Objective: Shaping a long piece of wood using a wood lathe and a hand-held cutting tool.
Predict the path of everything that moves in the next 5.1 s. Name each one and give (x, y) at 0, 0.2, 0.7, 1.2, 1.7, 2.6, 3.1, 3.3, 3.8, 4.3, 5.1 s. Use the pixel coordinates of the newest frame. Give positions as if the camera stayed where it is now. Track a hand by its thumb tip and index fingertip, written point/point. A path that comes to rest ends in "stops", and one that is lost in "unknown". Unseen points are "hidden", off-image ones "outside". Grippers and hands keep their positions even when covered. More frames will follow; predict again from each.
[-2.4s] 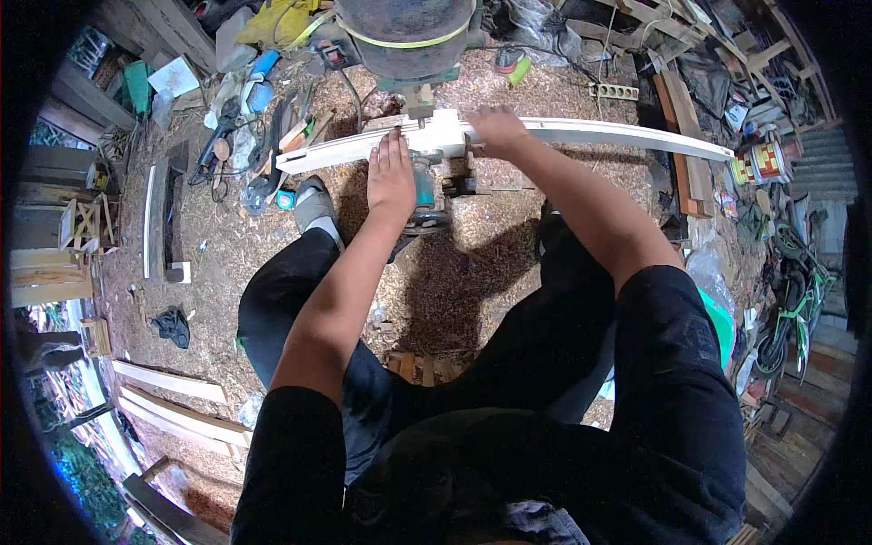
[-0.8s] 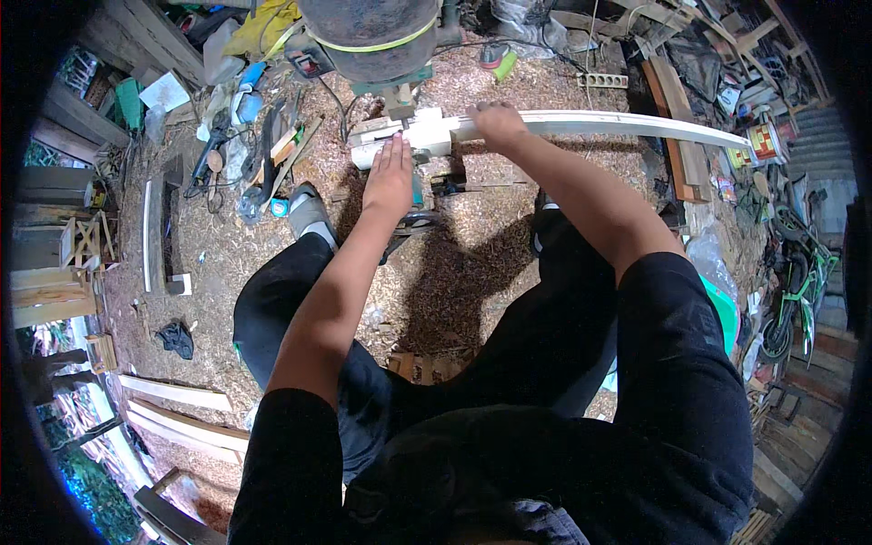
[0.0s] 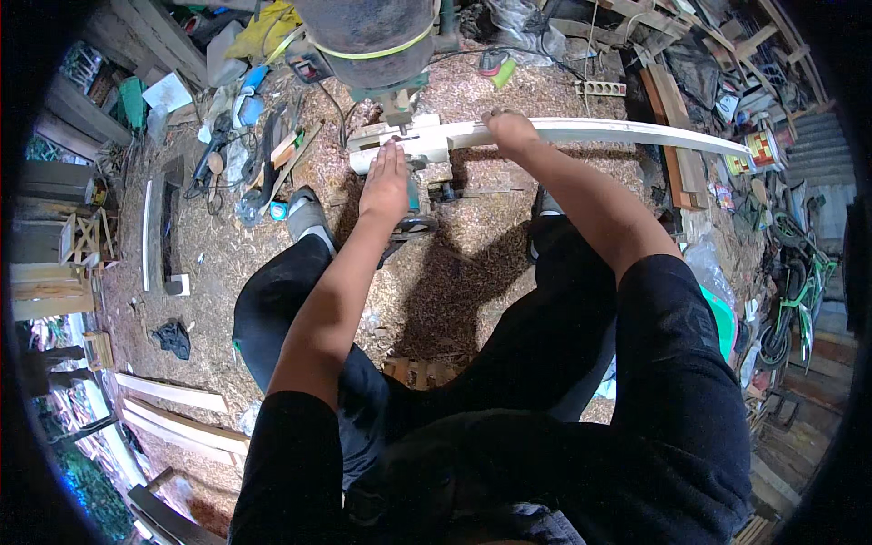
long pale wooden plank: (559, 128) (559, 128) (550, 123) (560, 126) (562, 126) (578, 131) (568, 129) stops
left hand: (397, 180)/(397, 146) (396, 180)/(397, 145) (362, 215)/(359, 212) (381, 228)/(395, 236) (369, 232)/(394, 229) (405, 194)/(397, 175) (433, 180)/(406, 155) (439, 181)/(409, 159) (445, 187)/(422, 168) (428, 200)/(412, 179) (412, 198)/(413, 173)

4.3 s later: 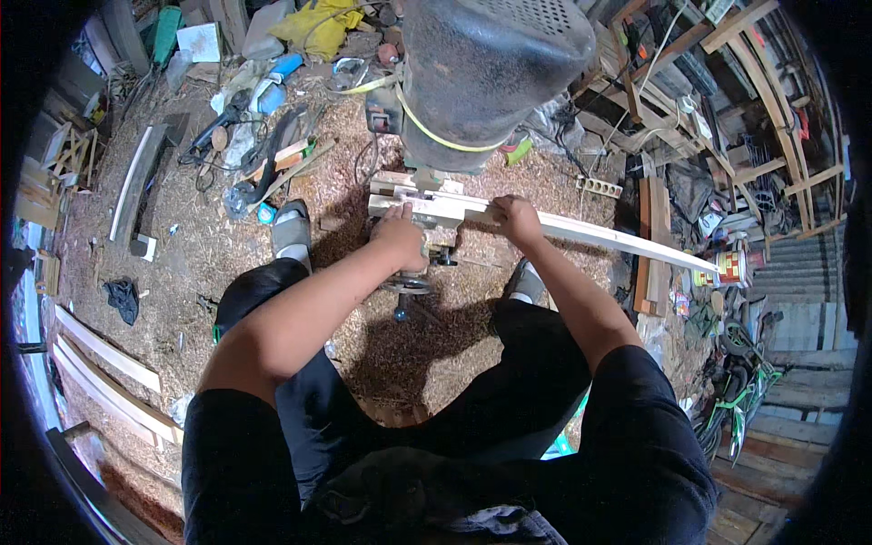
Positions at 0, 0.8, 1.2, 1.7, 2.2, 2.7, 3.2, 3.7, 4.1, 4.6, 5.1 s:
left hand: (423, 261)/(411, 234) (409, 255)/(414, 230) (412, 209)/(391, 205) (367, 242)/(353, 229) (369, 248)/(353, 237) (382, 275)/(364, 265) (389, 239)/(390, 257) (378, 241)/(384, 250) (370, 246)/(379, 251) (375, 258)/(380, 256) (378, 253)/(373, 257)
right hand: (498, 217)/(495, 205) (500, 222)/(501, 207) (527, 179)/(521, 170) (401, 278)/(423, 276) (421, 280)/(447, 275) (423, 285)/(426, 284) (436, 280)/(428, 289) (440, 258)/(434, 269) (435, 253)/(426, 265) (462, 222)/(458, 224) (526, 204)/(509, 199)

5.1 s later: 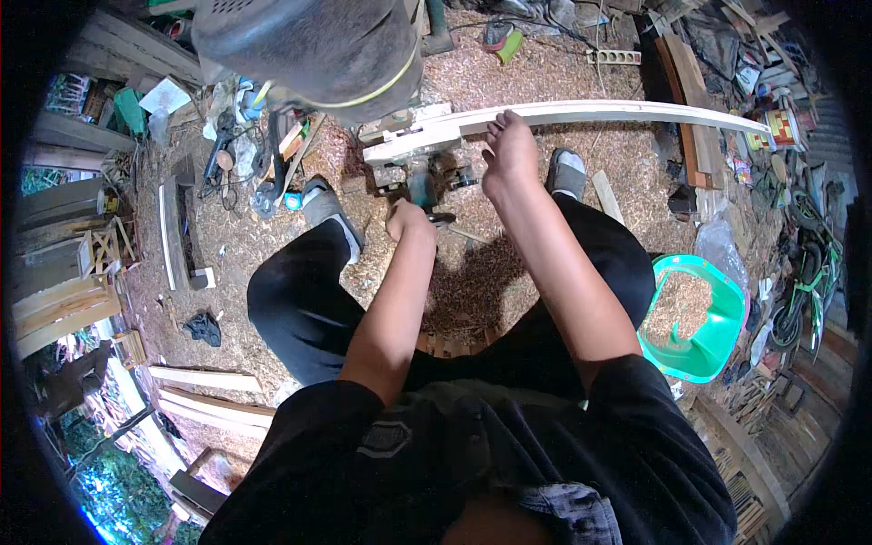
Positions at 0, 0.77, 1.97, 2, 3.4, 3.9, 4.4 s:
dark metal clamp handwheel: (429, 218) (419, 216) (436, 224) (434, 226) (428, 214) (436, 213) (424, 235)
left hand: (404, 197)/(403, 201) (389, 202)/(397, 205) (399, 195)/(400, 205) (400, 194)/(401, 203) (401, 188)/(404, 188) (380, 161)/(369, 162) (319, 85)/(209, 81)
right hand: (508, 107)/(492, 107) (503, 105)/(484, 109) (448, 188)/(434, 198) (450, 190)/(437, 197) (449, 186)/(438, 190) (442, 171)/(455, 172) (463, 178)/(444, 191)

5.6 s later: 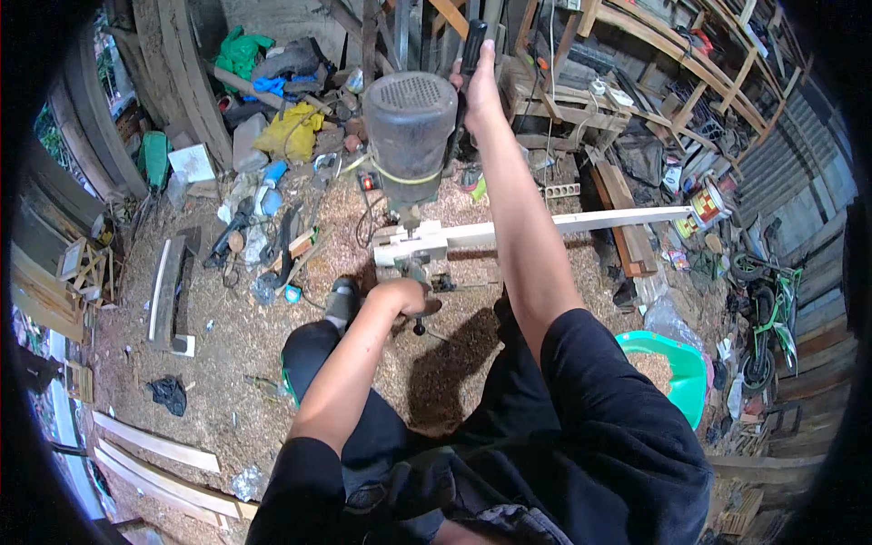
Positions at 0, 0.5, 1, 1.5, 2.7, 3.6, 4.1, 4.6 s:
dark metal clamp handwheel: (421, 305) (419, 307) (419, 307) (419, 307) (419, 307) (386, 317) hidden hidden
green lever with black grip: (463, 84) (470, 89) (476, 102) (477, 105) (470, 141) hidden hidden hidden
left hand: (436, 308)/(425, 294) (450, 332)/(442, 324) (462, 333)/(452, 325) (447, 339)/(436, 319) (439, 320)/(425, 292) (408, 312)/(392, 311) (424, 312)/(414, 305) (431, 312)/(427, 305)
right hand: (490, 44)/(455, 65) (488, 48)/(463, 70) (502, 61)/(468, 82) (510, 60)/(487, 66) (527, 121)/(484, 118) (460, 268)/(462, 273) (459, 280)/(456, 287) (462, 277)/(463, 282)

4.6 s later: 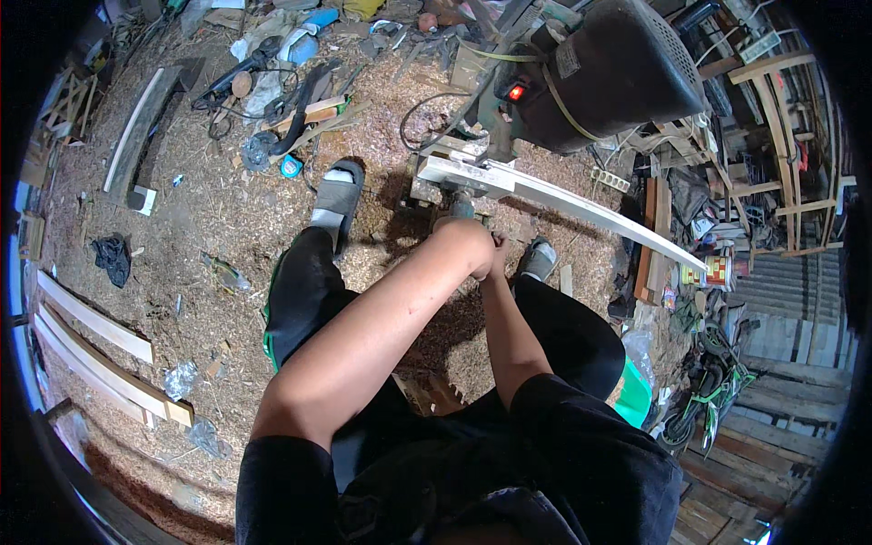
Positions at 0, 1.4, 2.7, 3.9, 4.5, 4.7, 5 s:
green lever with black grip: hidden hidden (670, 21) (697, 97) (683, 128) (675, 137) (666, 154)
left hand: (486, 273)/(477, 257) (481, 277)/(466, 258) (517, 258)/(525, 246) (493, 295)/(473, 281) (501, 291)/(499, 277) (502, 287)/(496, 279) (500, 283)/(493, 276)
right hand: (501, 225)/(498, 230) (490, 226)/(489, 232) (707, 27)/(675, 18) (760, 72)/(730, 71) (769, 133)/(732, 126) (768, 155)/(731, 145) (756, 184)/(721, 175)

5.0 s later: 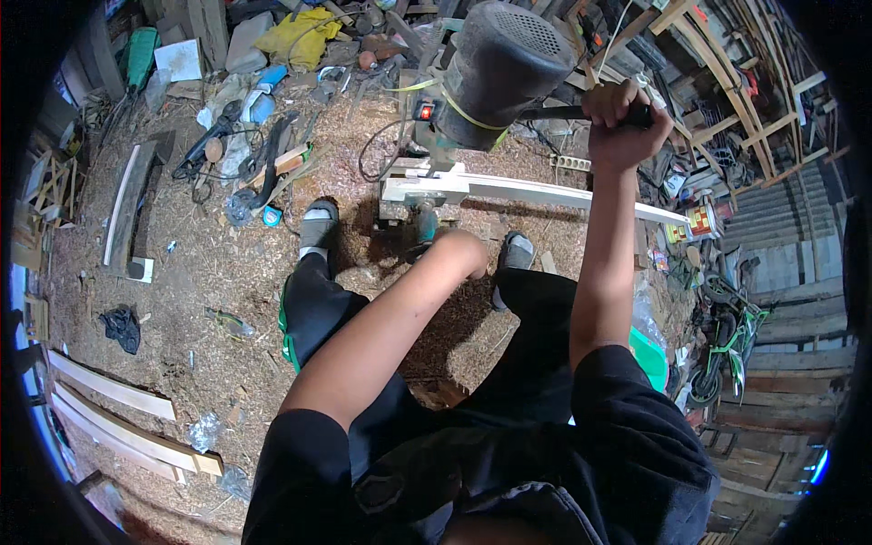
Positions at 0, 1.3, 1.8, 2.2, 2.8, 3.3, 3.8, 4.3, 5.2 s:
green lever with black grip: (565, 113) (519, 194) (516, 208) (510, 206) (503, 195) (499, 192) (507, 197) (500, 200) (488, 197)
left hand: (468, 272)/(463, 269) (469, 303)/(453, 297) (441, 273)/(432, 263) (450, 262)/(427, 255) (452, 261)/(421, 233) (448, 262)/(393, 243) (449, 249)/(404, 239) (425, 254)/(401, 245) (424, 238)/(392, 244)
right hand: (660, 107)/(624, 113) (516, 245)/(525, 256) (510, 263)/(522, 275) (508, 261)/(513, 276) (494, 246)/(493, 255) (497, 252)/(497, 265) (497, 250)/(497, 262) (499, 253)/(498, 267) (486, 256)/(486, 265)

